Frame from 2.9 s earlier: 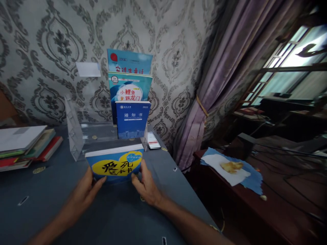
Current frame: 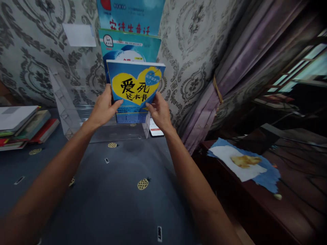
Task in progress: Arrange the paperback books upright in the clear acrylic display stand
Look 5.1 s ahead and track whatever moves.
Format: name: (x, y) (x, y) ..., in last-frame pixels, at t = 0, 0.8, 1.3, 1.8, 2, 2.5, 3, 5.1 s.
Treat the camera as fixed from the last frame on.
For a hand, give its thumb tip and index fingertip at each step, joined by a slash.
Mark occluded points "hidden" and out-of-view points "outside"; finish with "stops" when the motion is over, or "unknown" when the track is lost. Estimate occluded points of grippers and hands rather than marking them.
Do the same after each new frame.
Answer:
blue book with yellow heart: (134, 87) (132, 97) (133, 100) stops
right hand: (144, 101)/(145, 92) (145, 105)/(146, 103) (148, 106)/(146, 105) (148, 107)/(145, 105) (148, 107)/(145, 105) (146, 105)/(144, 98) (146, 105)/(147, 96) unknown

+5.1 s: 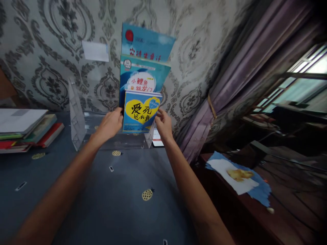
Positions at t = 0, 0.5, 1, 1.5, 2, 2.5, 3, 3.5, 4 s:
thin white booklet: (18, 120) (18, 120) (5, 122) (5, 131) (16, 166) (94, 178) (129, 183) (124, 183) (126, 183)
left hand: (121, 116)/(124, 113) (60, 125)/(65, 118) (34, 134)/(23, 131) (16, 146)/(25, 141) (33, 190)/(42, 179) (108, 206)/(111, 189) (122, 179)/(123, 167) (121, 183)/(112, 173) (121, 183)/(113, 172)

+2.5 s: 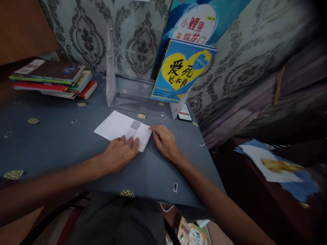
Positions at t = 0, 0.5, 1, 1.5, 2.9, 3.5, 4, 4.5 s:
thin white booklet: (124, 130) (152, 141) (147, 140) (149, 140) (152, 141) stops
left hand: (134, 151)/(137, 142) (147, 136)/(148, 128) (146, 139)/(138, 130) (146, 139)/(138, 130) (125, 125)/(131, 118) (128, 129)/(132, 122) (128, 128)/(131, 122) (129, 130)/(131, 129)
right hand: (154, 132)/(147, 131) (156, 133)/(151, 131) (144, 134)/(139, 127) (162, 135)/(163, 127) (134, 154)/(121, 154) (172, 132)/(167, 125) (180, 157)/(170, 150) (166, 176)/(162, 167)

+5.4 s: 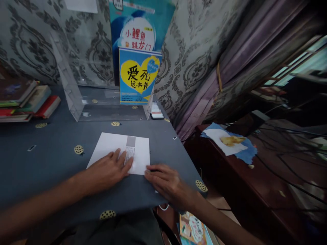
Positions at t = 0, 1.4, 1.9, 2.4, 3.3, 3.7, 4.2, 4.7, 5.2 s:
thin white booklet: (121, 153) (122, 115) (130, 109) (136, 69) (139, 85) (139, 86) (135, 97) stops
left hand: (124, 170)/(132, 159) (105, 111)/(111, 111) (111, 113)/(110, 118) (112, 82)/(114, 85) (119, 94)/(121, 97) (120, 96)/(121, 98) (119, 101)/(120, 101) stops
right hand: (151, 181)/(143, 179) (131, 129)/(132, 134) (140, 121)/(138, 121) (149, 86)/(145, 81) (151, 96)/(151, 97) (151, 98)/(150, 99) stops

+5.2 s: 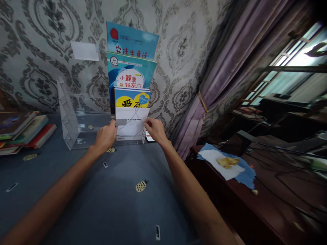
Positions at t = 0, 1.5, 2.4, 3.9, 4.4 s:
thin white booklet: (131, 123) (132, 134) stops
paperback with dark blue front and brown back: (11, 122) (11, 122) outside (103, 187) (114, 190)
left hand: (116, 127)/(115, 127) (113, 137)/(116, 135) (22, 134)/(8, 130) (119, 216)/(124, 196) (96, 169)/(103, 162)
right hand: (145, 124)/(144, 126) (142, 149)/(140, 152) (131, 162)/(131, 166) (128, 165)/(126, 168) (124, 171)/(122, 173)

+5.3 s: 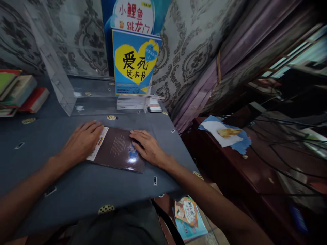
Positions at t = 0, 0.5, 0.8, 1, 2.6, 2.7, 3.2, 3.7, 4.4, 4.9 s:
paperback with dark blue front and brown back: (118, 148) (120, 149) (120, 149) (120, 149) (117, 149) (118, 148) (117, 145) (128, 118) (120, 144) (122, 149)
left hand: (100, 134)/(105, 129) (113, 169)/(119, 145) (114, 168)/(119, 145) (114, 168)/(119, 145) (107, 169)/(104, 159) (112, 169)/(111, 156) (105, 160)/(115, 152) (97, 123)/(101, 126) (104, 140)/(97, 151) (108, 145)/(98, 154)
right hand: (132, 143)/(127, 138) (135, 141)/(130, 139) (145, 142)/(142, 144) (147, 162)/(143, 165) (116, 134)/(109, 129) (128, 135)/(121, 130) (138, 133)/(131, 133) (145, 128)/(142, 118) (133, 133)/(134, 129) (130, 137)/(133, 133)

